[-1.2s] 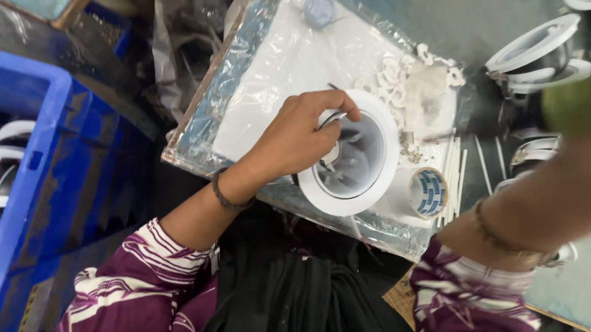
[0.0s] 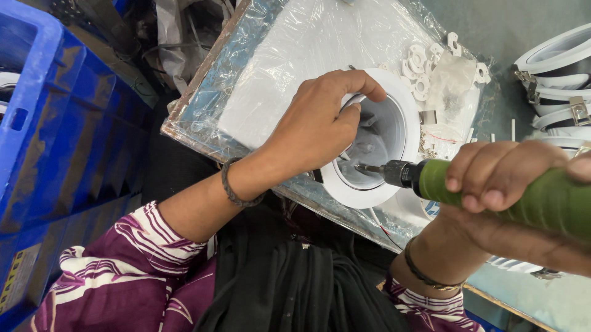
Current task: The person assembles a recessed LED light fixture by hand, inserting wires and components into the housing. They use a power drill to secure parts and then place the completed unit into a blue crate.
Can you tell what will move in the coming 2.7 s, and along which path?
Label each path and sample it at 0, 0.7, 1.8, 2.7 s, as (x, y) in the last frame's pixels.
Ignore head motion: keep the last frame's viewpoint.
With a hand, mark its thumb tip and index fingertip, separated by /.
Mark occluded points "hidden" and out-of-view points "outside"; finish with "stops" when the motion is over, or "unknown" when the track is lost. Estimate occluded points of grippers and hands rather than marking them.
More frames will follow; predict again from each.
green electric screwdriver: (499, 191) (495, 200) (494, 195) (515, 211)
left hand: (350, 109)/(374, 97) (350, 112)/(383, 95) (353, 114)/(386, 100) (355, 117)/(386, 106)
right hand: outside/(571, 167) outside/(538, 196) outside/(523, 189) outside/(515, 187)

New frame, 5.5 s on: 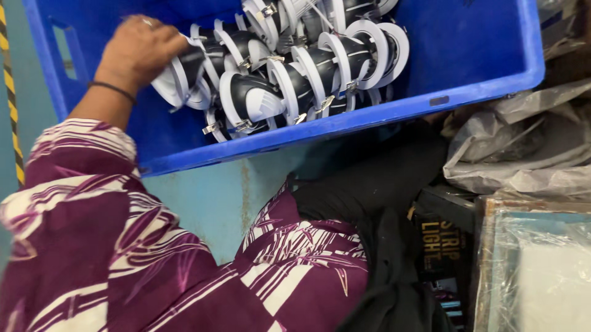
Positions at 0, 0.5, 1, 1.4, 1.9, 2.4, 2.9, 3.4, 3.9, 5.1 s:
white and black recessed LED light fixture: (183, 76) (183, 112) (173, 117) (187, 121) (201, 106) hidden hidden hidden hidden hidden
left hand: (178, 44)/(180, 43) (170, 114)/(187, 108) (160, 114)/(176, 107) (208, 122)/(221, 118) (236, 126)/(256, 113) (340, 135)/(343, 125) (522, 255)/(580, 233) (545, 254)/outside (564, 275)/outside (542, 223)/(576, 180)

